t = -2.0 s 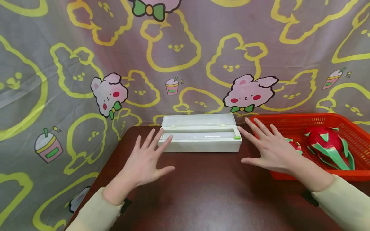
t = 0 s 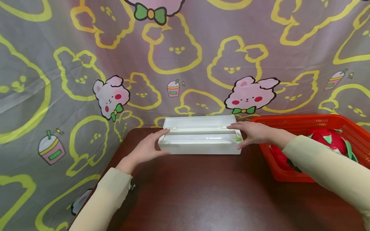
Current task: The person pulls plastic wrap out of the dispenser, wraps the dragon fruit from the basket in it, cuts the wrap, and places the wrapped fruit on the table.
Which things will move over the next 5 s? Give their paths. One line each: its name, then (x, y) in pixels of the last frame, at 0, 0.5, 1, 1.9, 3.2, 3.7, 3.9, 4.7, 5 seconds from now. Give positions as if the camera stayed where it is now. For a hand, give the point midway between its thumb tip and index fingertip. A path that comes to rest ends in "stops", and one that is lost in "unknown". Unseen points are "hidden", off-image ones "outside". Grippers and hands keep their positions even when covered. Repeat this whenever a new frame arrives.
clear plastic wrap: (200, 137) (200, 137) (200, 137) (201, 137) (200, 135) (201, 134) (201, 133) (201, 128) (201, 127)
left hand: (169, 142) (170, 137) (171, 137) (173, 135) (171, 134) (172, 132) (172, 131) (169, 123) (167, 120)
right hand: (233, 139) (230, 140) (230, 140) (228, 137) (230, 133) (229, 131) (230, 129) (230, 121) (231, 118)

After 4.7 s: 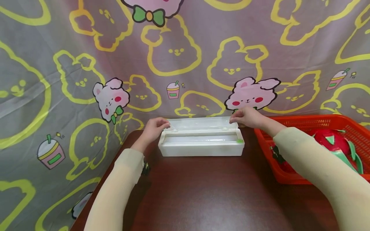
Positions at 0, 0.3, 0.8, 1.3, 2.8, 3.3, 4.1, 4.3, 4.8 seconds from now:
clear plastic wrap: (201, 130) (201, 129) (200, 127) (200, 124) (199, 116) (199, 113) (199, 108) (199, 107) (199, 105)
left hand: (169, 125) (167, 122) (165, 116) (163, 111) (159, 95) (158, 88) (155, 80) (154, 78) (154, 75)
right hand: (230, 122) (231, 119) (233, 113) (234, 108) (237, 91) (239, 84) (240, 76) (241, 74) (243, 70)

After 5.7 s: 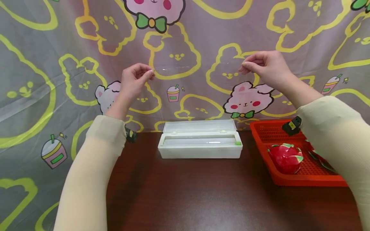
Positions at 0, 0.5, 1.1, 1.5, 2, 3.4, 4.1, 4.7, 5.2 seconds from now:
clear plastic wrap: (198, 104) (199, 101) (198, 100) (198, 103) (199, 110) (199, 148) (200, 163) (201, 177) (203, 182)
left hand: (153, 71) (154, 65) (151, 64) (146, 70) (143, 83) (148, 140) (155, 167) (161, 192) (162, 206)
right hand: (243, 66) (245, 61) (245, 58) (248, 63) (252, 76) (253, 137) (246, 163) (246, 194) (249, 208)

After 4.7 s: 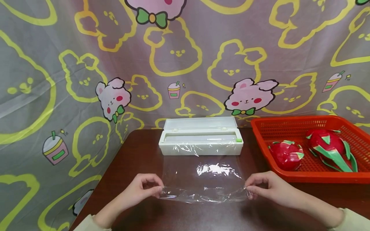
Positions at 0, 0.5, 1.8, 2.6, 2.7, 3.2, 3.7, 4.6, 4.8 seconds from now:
clear plastic wrap: (202, 175) (203, 179) (203, 187) (203, 189) (202, 190) (202, 191) stops
left hand: (162, 189) (163, 202) (160, 228) (161, 217) (163, 205) (165, 184) (166, 187) (166, 190) (166, 190)
right hand: (247, 191) (249, 204) (249, 229) outside (250, 230) (250, 221) (251, 212) (271, 162) (280, 147)

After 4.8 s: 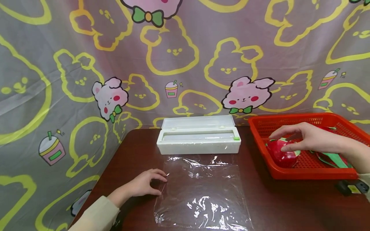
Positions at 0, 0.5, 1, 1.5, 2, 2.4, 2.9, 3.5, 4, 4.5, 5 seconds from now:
right hand: (276, 144) (281, 138) (278, 149) (280, 150) (287, 150) (288, 149) (281, 151) stops

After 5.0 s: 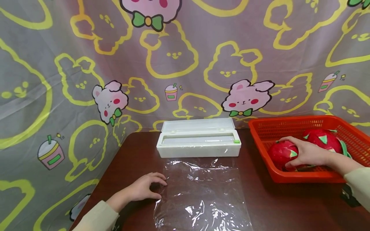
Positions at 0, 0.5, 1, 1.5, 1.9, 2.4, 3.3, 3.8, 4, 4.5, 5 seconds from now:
red dragon fruit with green leaves: (286, 155) (288, 142) (280, 136) (266, 137) (245, 138) (224, 149) (199, 172) (195, 178) stops
left hand: (165, 192) (164, 192) (164, 192) (164, 192) (164, 192) (164, 192) (164, 193) (164, 192) (164, 192) (164, 192) (162, 199)
right hand: (283, 153) (285, 141) (278, 135) (265, 137) (245, 139) (224, 151) (197, 173) (192, 178) (192, 175) (203, 172) (230, 191)

